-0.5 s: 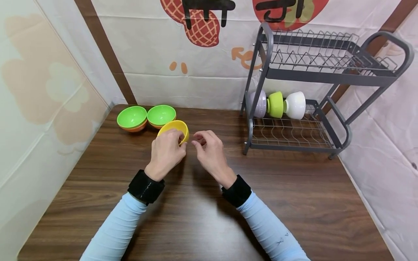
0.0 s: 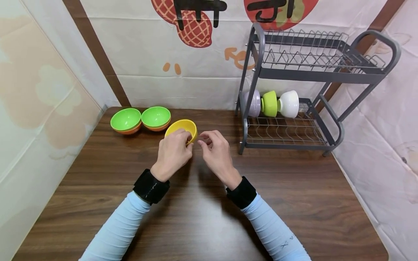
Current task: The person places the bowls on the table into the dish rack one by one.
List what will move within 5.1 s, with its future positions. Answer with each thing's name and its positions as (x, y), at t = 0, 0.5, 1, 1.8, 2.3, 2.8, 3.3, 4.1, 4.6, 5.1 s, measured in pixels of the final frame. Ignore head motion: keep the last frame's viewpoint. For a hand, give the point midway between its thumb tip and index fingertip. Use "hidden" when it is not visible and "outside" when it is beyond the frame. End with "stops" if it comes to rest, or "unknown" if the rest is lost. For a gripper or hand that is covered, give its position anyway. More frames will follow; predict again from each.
yellow bowl: (182, 129) (196, 128) (210, 126) (243, 122) (262, 121) (284, 117) (311, 108) (314, 102) (307, 104) (306, 105)
left hand: (183, 143) (191, 142) (197, 140) (217, 128) (238, 133) stops
right hand: (191, 139) (197, 137) (204, 142) (243, 133) (262, 131) (283, 125) (309, 113) (313, 102) (303, 104) (303, 104)

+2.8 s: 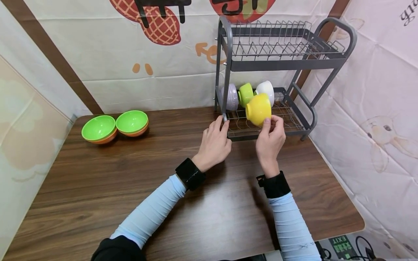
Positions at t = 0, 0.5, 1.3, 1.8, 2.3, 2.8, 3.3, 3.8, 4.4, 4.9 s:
yellow bowl: (259, 109) (283, 98) (287, 91) (280, 94) stops
left hand: (219, 129) (219, 129) (218, 130) (217, 131) (217, 132) (217, 132) (198, 141) (188, 169) (187, 170) (159, 134)
right hand: (259, 117) (282, 103) (286, 91) (277, 94) (277, 95) (279, 97) (250, 107) (198, 160) (197, 168) (168, 146)

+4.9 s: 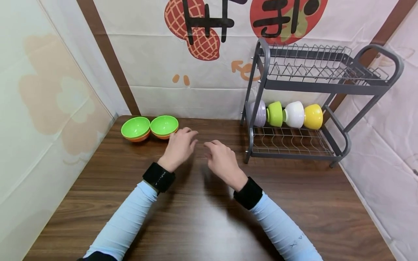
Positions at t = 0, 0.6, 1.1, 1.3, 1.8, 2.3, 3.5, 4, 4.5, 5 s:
bright green bowl: (164, 125) (165, 123) (165, 124) (166, 124) (165, 122) (162, 126) (190, 135) (200, 137) (212, 140) (219, 137)
left hand: (189, 137) (165, 132) (160, 133) (159, 131) (156, 128) (154, 134) (182, 144) (193, 147) (201, 147) (206, 142)
right hand: (196, 150) (171, 147) (164, 151) (163, 152) (162, 151) (163, 150) (190, 143) (201, 142) (208, 142) (214, 146)

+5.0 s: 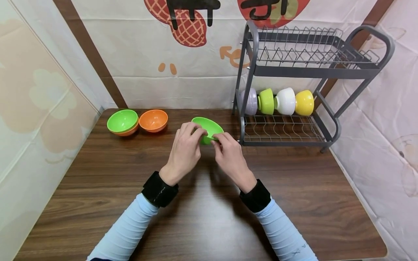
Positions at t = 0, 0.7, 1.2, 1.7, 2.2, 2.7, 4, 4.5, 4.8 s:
bright green bowl: (208, 130) (259, 110) (260, 112) (253, 120) (253, 120) (249, 121) stops
left hand: (194, 135) (215, 123) (231, 129) (232, 131) (232, 131) (231, 131) (206, 149) (202, 150) (194, 145)
right hand: (204, 139) (257, 123) (260, 112) (250, 115) (249, 116) (242, 117) (217, 135) (210, 140) (203, 142)

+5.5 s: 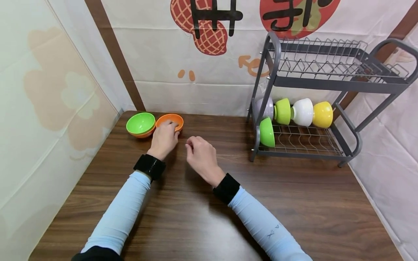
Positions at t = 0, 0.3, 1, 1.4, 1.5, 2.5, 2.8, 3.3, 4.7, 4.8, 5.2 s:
orange bowl: (171, 121) (171, 122) (174, 132) (172, 133) (173, 133) (193, 134) (200, 134) (206, 135) (239, 132) (245, 131) (271, 127)
left hand: (170, 129) (165, 131) (163, 135) (163, 138) (165, 138) (184, 143) (190, 144) (196, 145) (219, 131) (223, 131) (238, 133)
right hand: (179, 145) (173, 146) (168, 148) (169, 148) (173, 148) (197, 146) (202, 146) (207, 146) (236, 142) (243, 141) (267, 137)

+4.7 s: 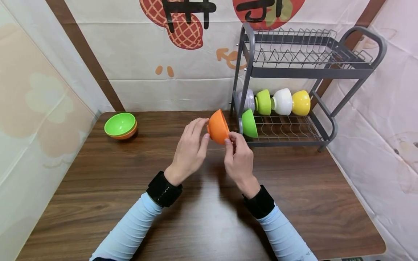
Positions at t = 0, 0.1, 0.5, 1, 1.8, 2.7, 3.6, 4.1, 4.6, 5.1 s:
orange bowl: (219, 127) (225, 126) (250, 120) (268, 116) (269, 123) stops
left hand: (201, 127) (204, 127) (220, 128) (228, 132) (229, 135) (229, 135) (221, 140) (206, 146) (189, 136) (126, 126)
right hand: (218, 137) (225, 136) (248, 130) (268, 121) (270, 120) (264, 123) (252, 123) (214, 139) (206, 141) (176, 140)

